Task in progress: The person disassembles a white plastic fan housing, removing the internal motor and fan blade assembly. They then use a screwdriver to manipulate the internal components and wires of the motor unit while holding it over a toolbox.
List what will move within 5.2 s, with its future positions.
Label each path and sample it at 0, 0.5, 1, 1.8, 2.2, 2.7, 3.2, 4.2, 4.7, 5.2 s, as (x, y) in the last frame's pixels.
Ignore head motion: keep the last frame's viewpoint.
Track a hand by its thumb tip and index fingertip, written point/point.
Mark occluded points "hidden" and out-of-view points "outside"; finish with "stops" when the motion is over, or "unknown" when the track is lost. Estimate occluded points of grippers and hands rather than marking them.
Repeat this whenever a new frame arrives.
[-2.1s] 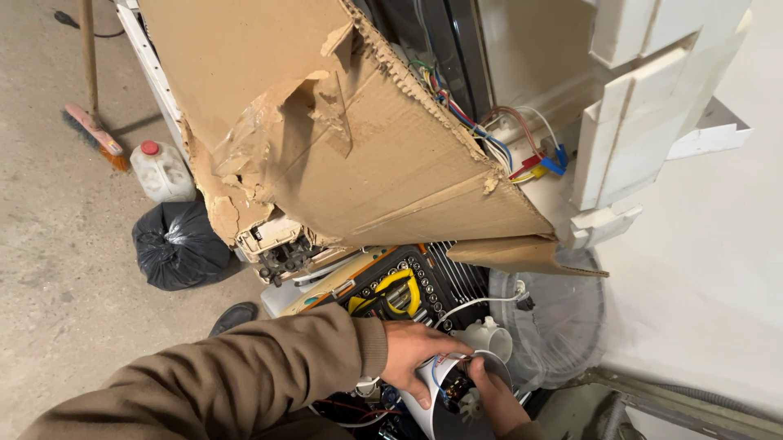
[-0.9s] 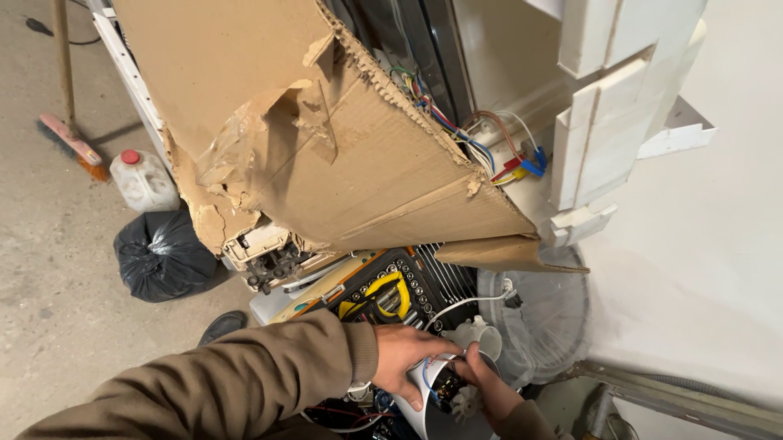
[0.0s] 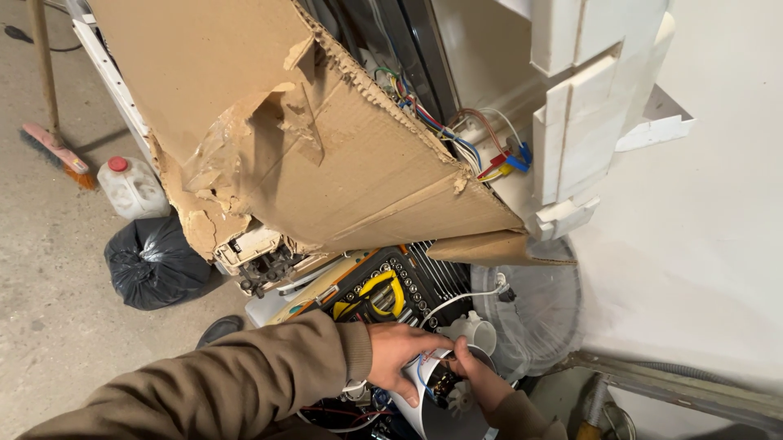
white plastic fan housing: (448, 396) (446, 390) (437, 389) (393, 405) (385, 410) (384, 383) (387, 365) (350, 328) (350, 363) (359, 383)
motor with small white fan blade: (450, 389) (450, 387) (437, 400) (387, 419) (367, 423) hidden hidden hidden (375, 379) (385, 393)
left hand: (409, 405)/(454, 346) (410, 405)/(454, 346) (412, 433)/(448, 358) (436, 385)/(442, 366) (443, 388)/(450, 366) (447, 367)/(446, 361) (517, 393)/(462, 373) (444, 363)/(416, 357) (480, 366)/(432, 375) (493, 378)/(431, 386)
right hand: (463, 337)/(428, 362) (462, 339)/(429, 359) (451, 359)/(438, 365) (418, 430)/(410, 390) (412, 426)/(403, 407) unknown

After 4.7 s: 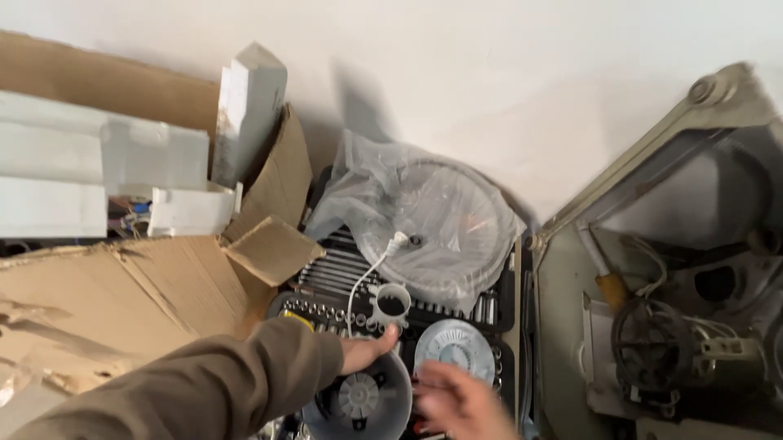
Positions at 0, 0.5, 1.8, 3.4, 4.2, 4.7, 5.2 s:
white plastic fan housing: (357, 394) (370, 398) (386, 378) (371, 388) (371, 388) (371, 388) (377, 392)
motor with small white fan blade: (358, 396) (367, 396) (385, 377) (367, 390) (367, 390) (367, 390) (374, 396)
chrome socket wrench: hidden (479, 435) (475, 411) (508, 421) (479, 416) hidden hidden
left hand: (397, 328)/(393, 359) (405, 330)/(387, 370) (369, 344)/(378, 335) (431, 227)/(430, 231) (385, 328)/(382, 322) (353, 336)/(362, 339) (320, 402)/(326, 340)
right hand: (428, 401)/(426, 364) (516, 431)/(525, 414) (509, 413)/(514, 408) (513, 422)/(519, 416) (491, 406)/(507, 390) (367, 344)/(368, 334) (386, 361)/(385, 363)

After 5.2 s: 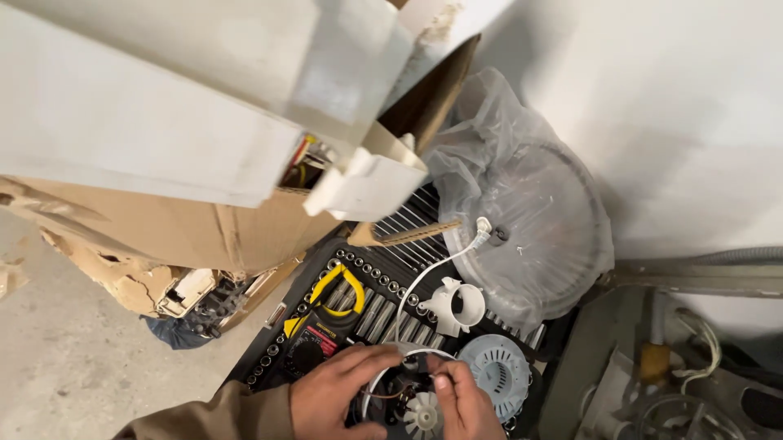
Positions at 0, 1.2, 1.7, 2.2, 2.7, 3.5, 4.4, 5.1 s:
white plastic fan housing: (410, 394) (425, 397) (439, 388) (430, 391) (422, 388) (415, 396) (429, 398) (431, 392)
motor with small white fan blade: (416, 411) (427, 406) (442, 386) (433, 390) (436, 393) (439, 397) (442, 398) (447, 393)
left hand: (376, 435)/(395, 356) (366, 398)/(366, 393) (362, 369)/(369, 356) (375, 364)/(373, 350) (377, 377)/(391, 355) (383, 364)/(388, 358) (389, 367)/(392, 356) (390, 354)/(396, 352)
right hand: (441, 379)/(435, 375) (467, 397)/(457, 389) (482, 410)/(472, 402) (475, 419)/(462, 408) (473, 422)/(459, 416) (466, 430)/(459, 429) (474, 428)/(463, 425) (476, 427)/(465, 423)

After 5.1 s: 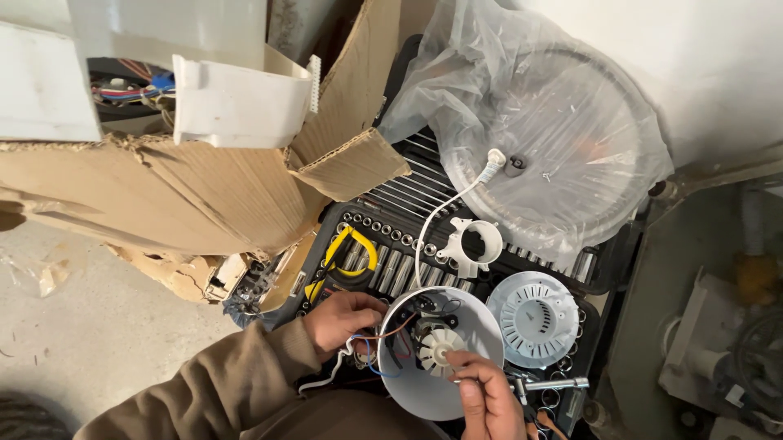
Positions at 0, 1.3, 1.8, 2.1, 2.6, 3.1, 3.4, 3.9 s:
white plastic fan housing: (439, 353) (447, 348) (446, 344) (439, 343) (436, 335) stops
motor with small white fan blade: (439, 348) (447, 348) (452, 339) (446, 336) (443, 331) (439, 331) (437, 334) (446, 333)
left hand: (377, 316)/(389, 315) (382, 322)/(388, 315) (386, 326)/(391, 311) (385, 328)/(392, 309) (384, 322)/(389, 304) (383, 322)/(398, 289) (387, 320)/(400, 289) (380, 318)/(393, 293)
right hand: (468, 379)/(458, 376) (407, 415)/(414, 405) (550, 400)/(537, 391) (520, 379)/(521, 375) (477, 364)/(477, 359) (455, 368)/(459, 362) (463, 359)/(464, 335) (511, 355)/(511, 350)

